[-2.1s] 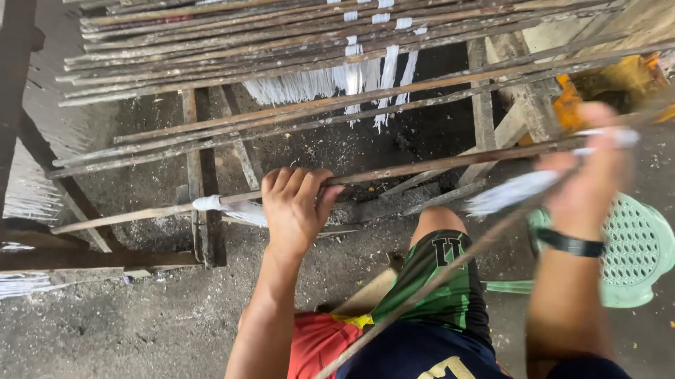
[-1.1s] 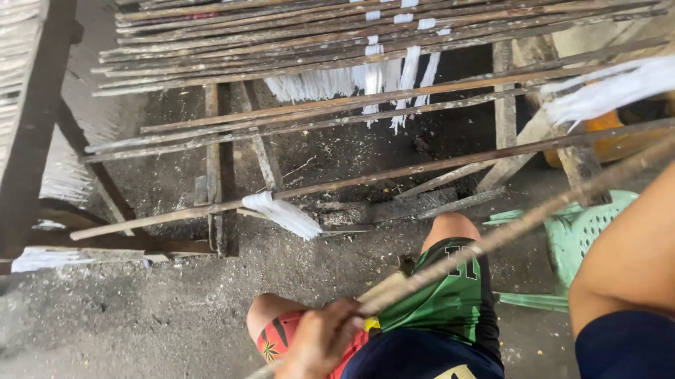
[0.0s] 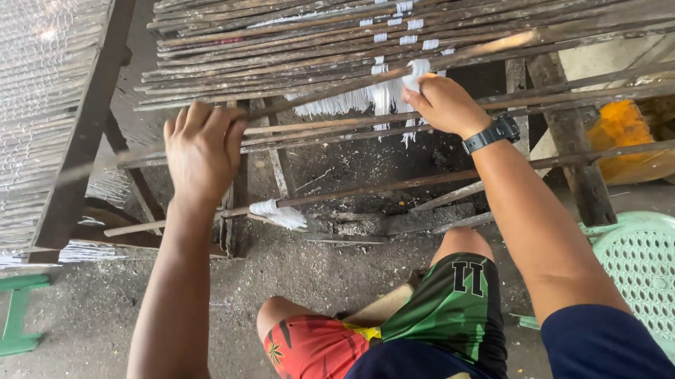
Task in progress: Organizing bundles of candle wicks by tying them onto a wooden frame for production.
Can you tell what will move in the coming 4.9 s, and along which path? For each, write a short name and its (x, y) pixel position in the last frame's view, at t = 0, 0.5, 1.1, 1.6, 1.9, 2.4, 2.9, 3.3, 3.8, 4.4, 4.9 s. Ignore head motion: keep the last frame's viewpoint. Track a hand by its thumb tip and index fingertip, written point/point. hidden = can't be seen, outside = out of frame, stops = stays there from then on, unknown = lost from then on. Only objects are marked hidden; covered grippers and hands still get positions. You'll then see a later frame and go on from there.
wooden stick: (306, 100) (344, 92) (339, 84) (341, 81) (341, 81) (341, 81) hidden hidden hidden hidden hidden
white wick bundle: (415, 89) (409, 117) (403, 96) (408, 119) stops
long wooden rod: (401, 185) (401, 185) (401, 185) (361, 192) (355, 195) (357, 196) (343, 198) (333, 206) (347, 206) (370, 203) (372, 203)
light brown wooden stick: (443, 112) (443, 112) (443, 112) (396, 111) (383, 86) (379, 103) (374, 97) stops
left hand: (245, 121)/(236, 118) (319, 96)/(318, 93) (340, 107)/(328, 82) (356, 211)/(343, 185) (354, 209)/(340, 194) (353, 210)/(339, 196) (313, 212)/(305, 196) (237, 226)/(235, 209) (252, 230)/(235, 210) (256, 231)/(239, 213) (258, 230)/(238, 213)
right hand: (398, 94)/(417, 109) (393, 109)/(425, 121) (397, 99)/(414, 102) (396, 116)/(403, 106) (392, 95)/(389, 83) (354, 126)/(377, 139) (354, 201)/(353, 195) (285, 234)/(287, 207) (358, 213)/(361, 213) (343, 224)/(340, 215) (362, 217)/(364, 208)

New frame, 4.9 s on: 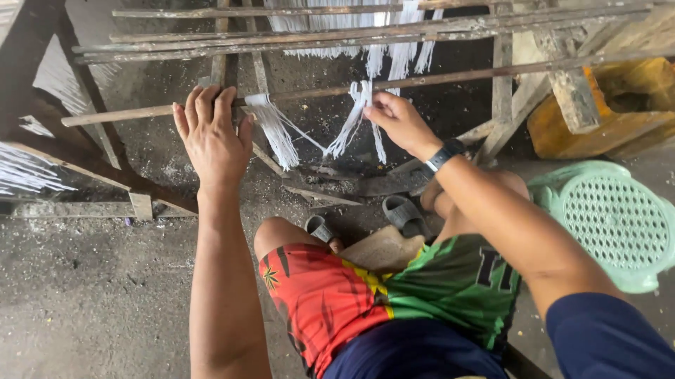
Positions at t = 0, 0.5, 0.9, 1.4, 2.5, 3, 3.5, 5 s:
long wooden rod: (380, 85) (351, 86) stops
small white wick bundle: (354, 116) (357, 109) (366, 106) (387, 105) (379, 111) (378, 110) (384, 111) (385, 93)
left hand: (251, 117)/(231, 91) (310, 129)/(304, 112) (357, 158)/(342, 149) (365, 115)/(364, 115) (366, 186)/(356, 186) (367, 140)/(355, 130) (329, 140)/(317, 127) (383, 104)/(382, 110)
right hand: (364, 112)/(364, 107) (355, 100)/(356, 103) (361, 98)/(355, 102) (382, 90)/(373, 94) (358, 111)/(359, 118) (354, 122)/(354, 119) (380, 111)/(378, 105) (397, 98)/(395, 92)

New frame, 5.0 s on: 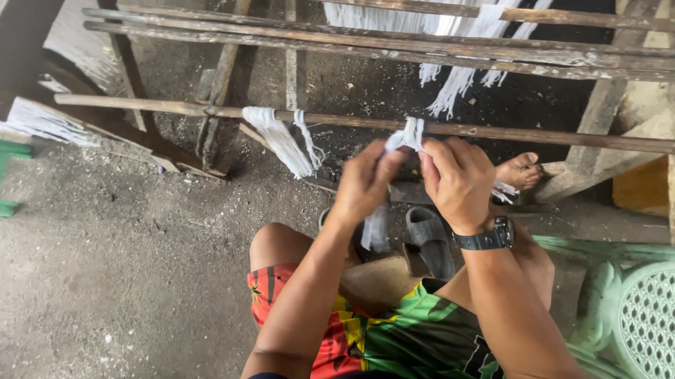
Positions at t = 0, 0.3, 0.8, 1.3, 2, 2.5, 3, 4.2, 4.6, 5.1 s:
small white wick bundle: (409, 139) (421, 134) (415, 140) (410, 158) (409, 157) (407, 154) (408, 155) (412, 158) (415, 160) (426, 159)
left hand: (401, 156)/(402, 158) (319, 139)/(336, 145) (334, 180)/(321, 160) (410, 186)/(406, 172) (404, 192)/(406, 188) (397, 183)/(391, 179) (408, 193)/(402, 192) (412, 200)/(408, 194) (395, 186)/(406, 194) (397, 195)/(398, 193)
right hand: (423, 150)/(424, 141) (440, 142)/(436, 134) (430, 157)/(427, 145) (413, 171)/(410, 166) (408, 170)/(415, 167) (421, 166)/(414, 164) (412, 172)/(413, 166) (408, 175)/(404, 164) (411, 170)/(409, 166) (414, 171)/(411, 162)

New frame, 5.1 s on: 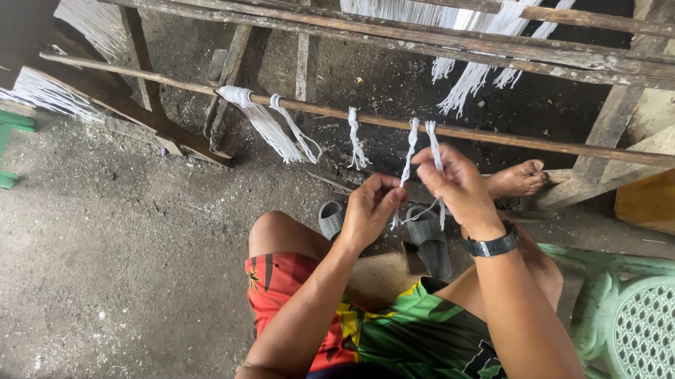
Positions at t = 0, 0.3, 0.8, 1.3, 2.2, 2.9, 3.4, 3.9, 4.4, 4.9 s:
left hand: (402, 191)/(403, 189) (403, 199)/(402, 194) (394, 198)/(392, 195) (383, 198)/(381, 192) (380, 193)/(386, 194) (398, 185)/(395, 180) (393, 184)/(394, 186) (392, 187)/(386, 191) (388, 247)/(388, 246) (394, 255)/(394, 256)
right hand: (421, 167)/(419, 158) (409, 174)/(411, 171) (391, 193)/(397, 183) (391, 191)/(395, 183) (384, 186)/(390, 184) (400, 176)/(403, 174) (398, 172)/(406, 168) (393, 179)/(397, 176) (394, 176)/(398, 177) (400, 176)/(403, 177)

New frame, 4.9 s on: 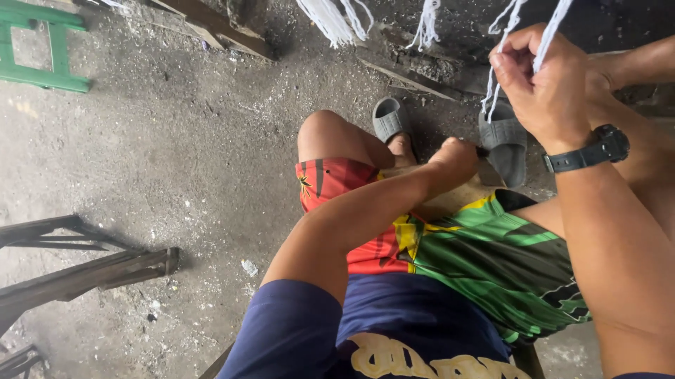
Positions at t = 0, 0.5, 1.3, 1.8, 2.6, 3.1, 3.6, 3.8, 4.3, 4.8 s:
small white wick bundle: (551, 34) (522, 8) (539, 18) (550, 19) outside (567, 3) outside (589, 3) outside (592, 29)
left hand: (463, 163)/(462, 163) (485, 89)/(488, 49) (461, 79)/(461, 80) (445, 92)/(449, 96) (495, 66)/(494, 65) (502, 70)/(492, 82) (468, 62)/(469, 66) (469, 69)/(473, 63) (393, 53)/(411, 65) (459, 102)/(460, 114)
right hand: (498, 53)/(503, 54) (512, 67)/(524, 53) (494, 78)/(501, 63) (499, 88)/(504, 78) (541, 39)/(539, 0) (543, 34)/(543, 27) (575, 15)/(577, 21) (567, 34)/(569, 28) (586, 16)/(576, 23) (532, 55)/(529, 51)

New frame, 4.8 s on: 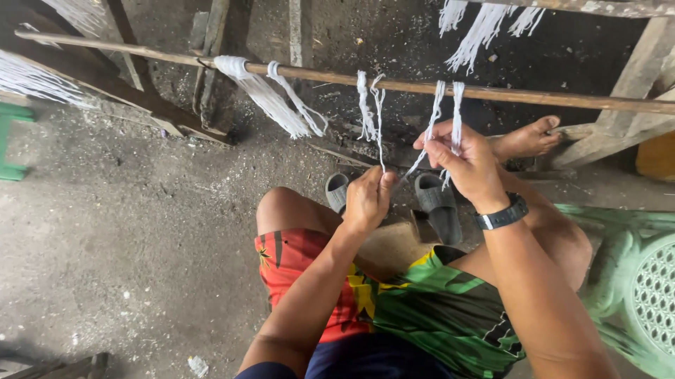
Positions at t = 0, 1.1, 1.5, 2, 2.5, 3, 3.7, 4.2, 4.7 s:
left hand: (387, 174)/(390, 183) (342, 134)/(357, 133) (398, 152)/(412, 138) (392, 139)/(409, 139) (391, 159)/(403, 160) (394, 152)/(399, 140) (448, 164)/(434, 150) (437, 174)/(433, 167) (435, 175)/(435, 174)
right hand: (426, 142)/(424, 139) (436, 134)/(436, 132) (418, 156)/(423, 151) (440, 133)/(433, 142) (449, 134)/(448, 143) (466, 140)/(430, 144) (449, 144)/(451, 141) (440, 150)/(443, 144) (434, 154)/(431, 149)

